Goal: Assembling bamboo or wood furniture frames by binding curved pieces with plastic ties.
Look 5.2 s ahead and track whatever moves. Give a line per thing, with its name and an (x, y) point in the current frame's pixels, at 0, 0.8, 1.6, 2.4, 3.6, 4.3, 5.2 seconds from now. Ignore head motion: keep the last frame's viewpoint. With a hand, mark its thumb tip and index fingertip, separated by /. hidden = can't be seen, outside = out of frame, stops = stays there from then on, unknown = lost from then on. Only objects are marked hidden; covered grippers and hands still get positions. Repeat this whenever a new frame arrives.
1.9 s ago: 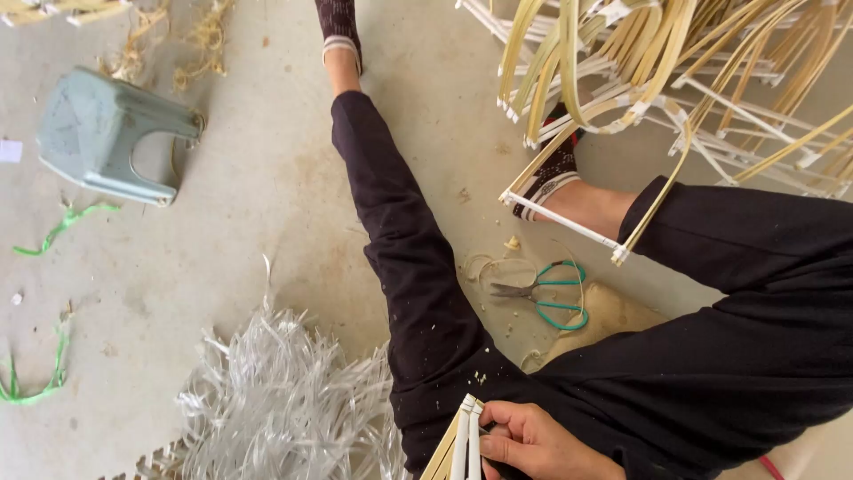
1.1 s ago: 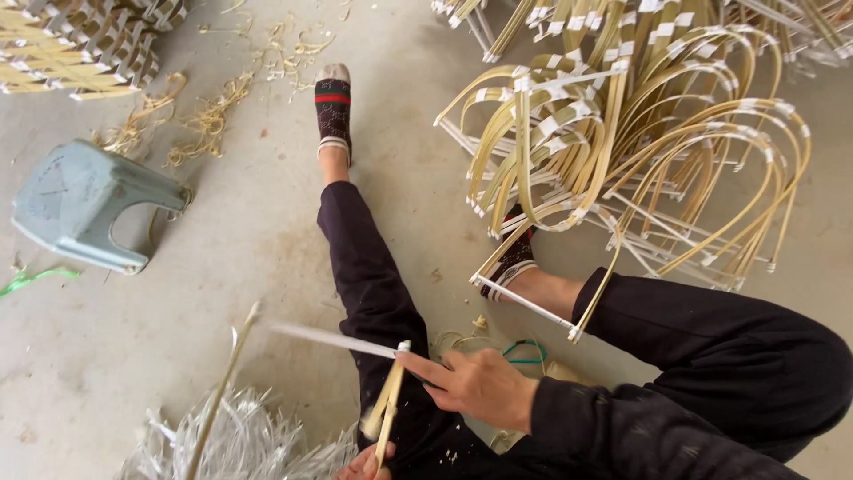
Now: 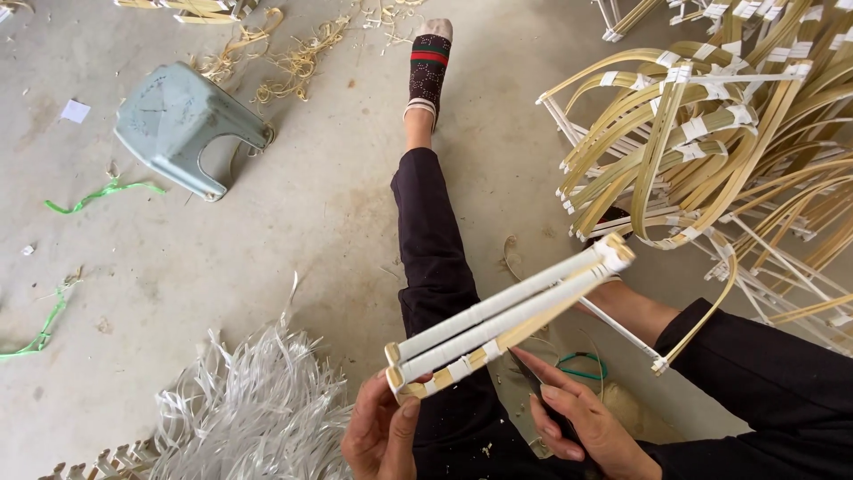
U-shaped bamboo frame with white crossbar: (500, 327) (424, 373) (533, 428) (500, 463) (486, 441) (479, 440) (476, 460)
dark-bladed knife: (544, 393) (511, 448) (496, 445) (477, 468) hidden hidden hidden
left hand: (412, 400)/(397, 368) (446, 321)/(464, 304) (479, 430)/(495, 427) (446, 474)/(461, 476) (448, 470)/(459, 462) (446, 474)/(463, 469) outside/(447, 472)
right hand: (547, 387)/(517, 356) (506, 471)/(484, 425) (496, 454)/(484, 410) outside/(464, 463) (481, 471)/(465, 461) (480, 474)/(464, 463) (475, 478)/(462, 465)

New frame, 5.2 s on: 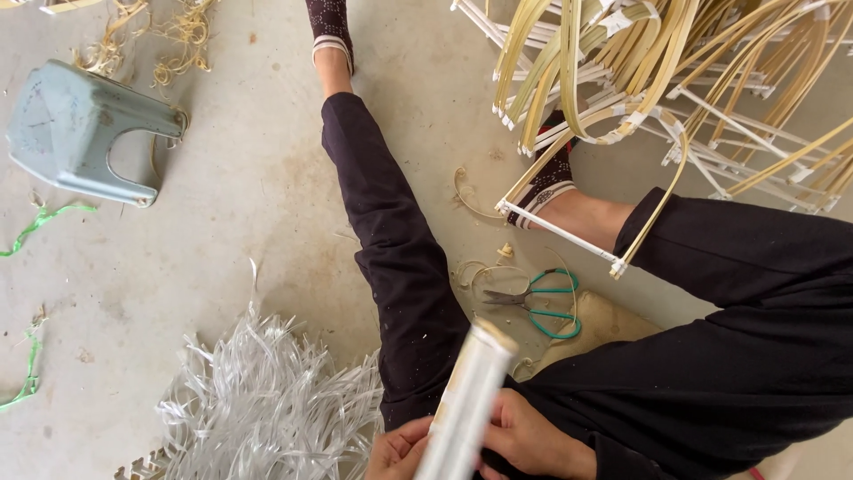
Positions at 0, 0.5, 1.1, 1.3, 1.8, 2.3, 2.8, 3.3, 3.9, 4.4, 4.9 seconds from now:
U-shaped bamboo frame with white crossbar: (464, 407) (484, 377) (339, 324) (351, 330) (382, 376) (467, 404) (451, 410) (471, 408) (472, 410) (445, 391) (475, 390)
dark-bladed knife: hidden hidden hidden (578, 406) (562, 410) (471, 388) (466, 395) (462, 402) (463, 402) (516, 357) (475, 376)
left hand: (429, 441)/(444, 421) (441, 425)/(454, 417) (434, 377)/(456, 358) (443, 368)/(458, 337) (442, 387)/(465, 368) (444, 383)/(461, 364) (440, 405)/(460, 392) (444, 408)/(459, 391) (440, 413)/(457, 394) (431, 413)/(455, 398) (430, 414)/(450, 392)
right hand: (459, 429)/(446, 419) (480, 450)/(481, 387) (470, 362)/(444, 319) (490, 311)/(478, 260) (487, 337)/(459, 301) (476, 396)/(458, 362) (463, 411)/(450, 392) (463, 415)/(453, 391) (462, 413)/(449, 396) (500, 359)/(490, 332) (482, 385)/(472, 358)

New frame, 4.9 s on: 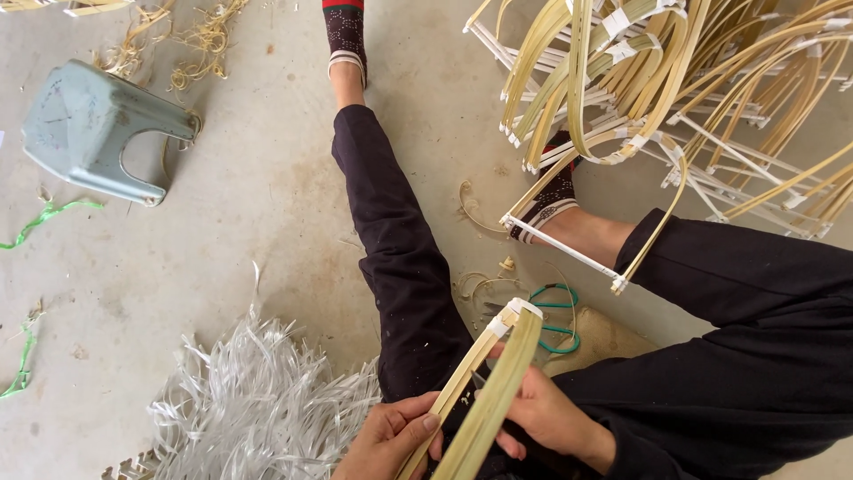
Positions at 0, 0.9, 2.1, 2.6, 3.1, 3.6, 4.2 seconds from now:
U-shaped bamboo frame with white crossbar: (480, 393) (479, 401) (431, 384) (363, 305) (403, 247) (359, 269) (493, 275)
dark-bladed knife: (480, 380) (485, 378) (507, 356) (601, 349) (768, 336) outside hidden
left hand: (434, 416)/(454, 395) (420, 447)/(436, 422) (429, 437)/(439, 424) unknown
right hand: (487, 388)/(477, 363) (489, 386)/(482, 403) (497, 378)/(493, 311) (487, 279)/(464, 241) (834, 172)/outside outside (613, 352)/(556, 219)

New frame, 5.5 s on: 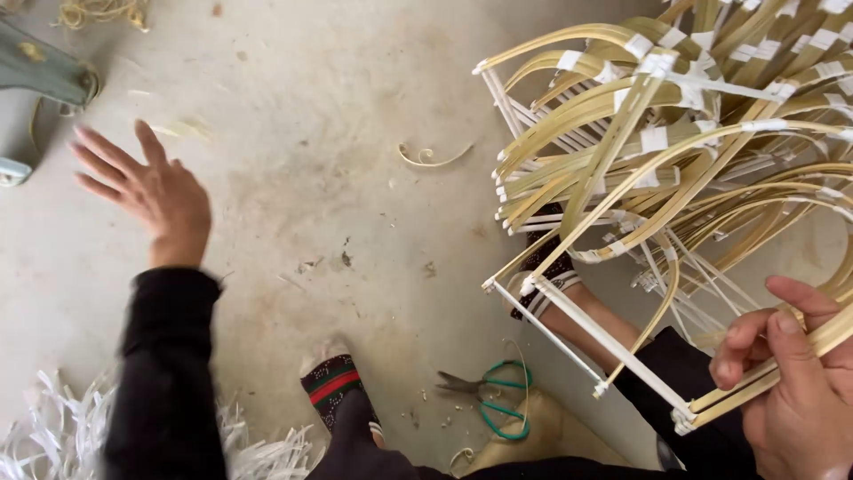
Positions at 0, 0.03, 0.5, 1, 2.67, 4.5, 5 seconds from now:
U-shaped bamboo frame with white crossbar: (700, 273) (703, 274) (707, 280) (690, 272) (396, 380) stops
translucent white plastic tie: hidden hidden hidden hidden (141, 403) (297, 271) (225, 308)
left hand: (201, 172)/(168, 140) (213, 172)/(185, 138) (467, 334)/(484, 309) (434, 213)/(436, 178) (138, 456)/(142, 446) unknown
right hand: (787, 323)/(773, 306) (785, 321)/(770, 307) (780, 332)/(765, 312) (745, 320)/(740, 292) (414, 353)/(398, 322) (377, 150)/(361, 158) (262, 301)/(235, 325)

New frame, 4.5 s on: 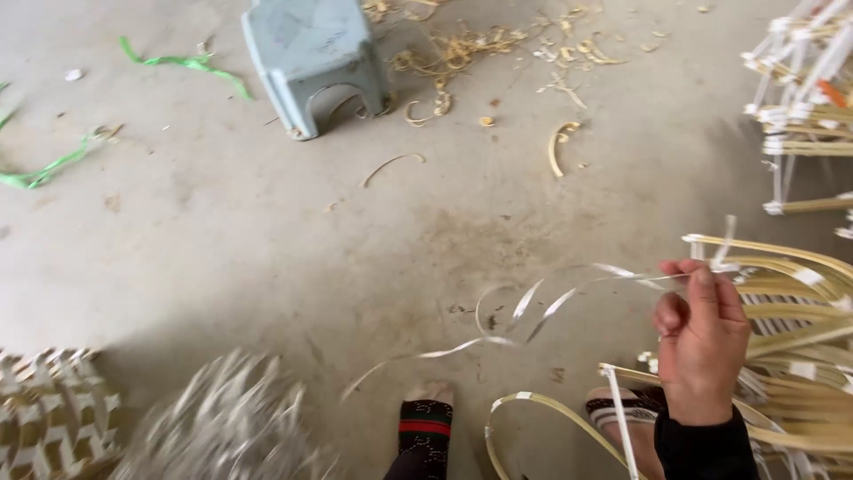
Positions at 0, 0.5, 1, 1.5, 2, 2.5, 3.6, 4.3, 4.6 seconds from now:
U-shaped bamboo frame with white crossbar: (560, 440) (560, 440) (560, 440) (498, 382) (538, 400) (505, 324) (509, 311) (497, 306) (496, 302)
U-shaped bamboo frame with white crossbar: (680, 427) (680, 427) (680, 427) (680, 427) (680, 427) (680, 427) (500, 323) (488, 315) (484, 310)
translucent white plastic tie: (533, 313) (517, 319) (447, 340) (499, 358) (508, 361) (522, 314) (472, 304) (461, 306) (490, 301)
right hand: (697, 272)/(679, 270) (586, 335)/(559, 342) (564, 405)/(569, 376) (560, 361)/(548, 345) (523, 399)/(524, 323) (636, 322)/(628, 315) (549, 288)/(540, 272) (546, 257)/(530, 240) (568, 318)/(568, 309)

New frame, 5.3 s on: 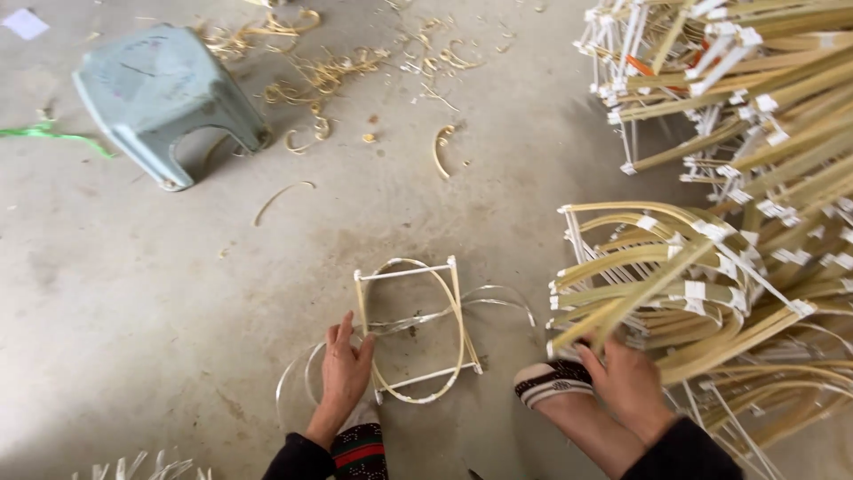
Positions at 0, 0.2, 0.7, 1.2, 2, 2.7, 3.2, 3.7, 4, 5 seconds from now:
U-shaped bamboo frame with white crossbar: (693, 307) (689, 277) (393, 377) (400, 315) stops
U-shaped bamboo frame with white crossbar: hidden hidden (640, 278) (640, 278) (620, 295) (429, 345) (426, 371) (445, 376) (454, 362) (419, 327)
U-shaped bamboo frame with white crossbar: hidden hidden hidden hidden (579, 232) (470, 239) stops
tangled bunch of U-shaped bamboo frames: hidden hidden (651, 251) (651, 251) (624, 341) (670, 289) (694, 272) (715, 255) (697, 256) (634, 312)
left hand: (370, 337)/(347, 310) (370, 336)/(353, 313) (333, 334)/(363, 321) (358, 344)/(355, 322) (381, 346)/(362, 315) (392, 376)/(405, 350) (396, 403)/(420, 367) (399, 418)/(428, 380) (396, 399)/(411, 360) (369, 356)/(360, 318)
right hand: (577, 349)/(589, 337) (586, 377)/(592, 359) (489, 324)/(491, 331) (545, 305)/(520, 289) (691, 320)/(696, 324) (757, 309)/(739, 327) (785, 326)/(756, 329) (824, 341)/(803, 345) (813, 337)/(796, 342) (749, 308)/(733, 321)

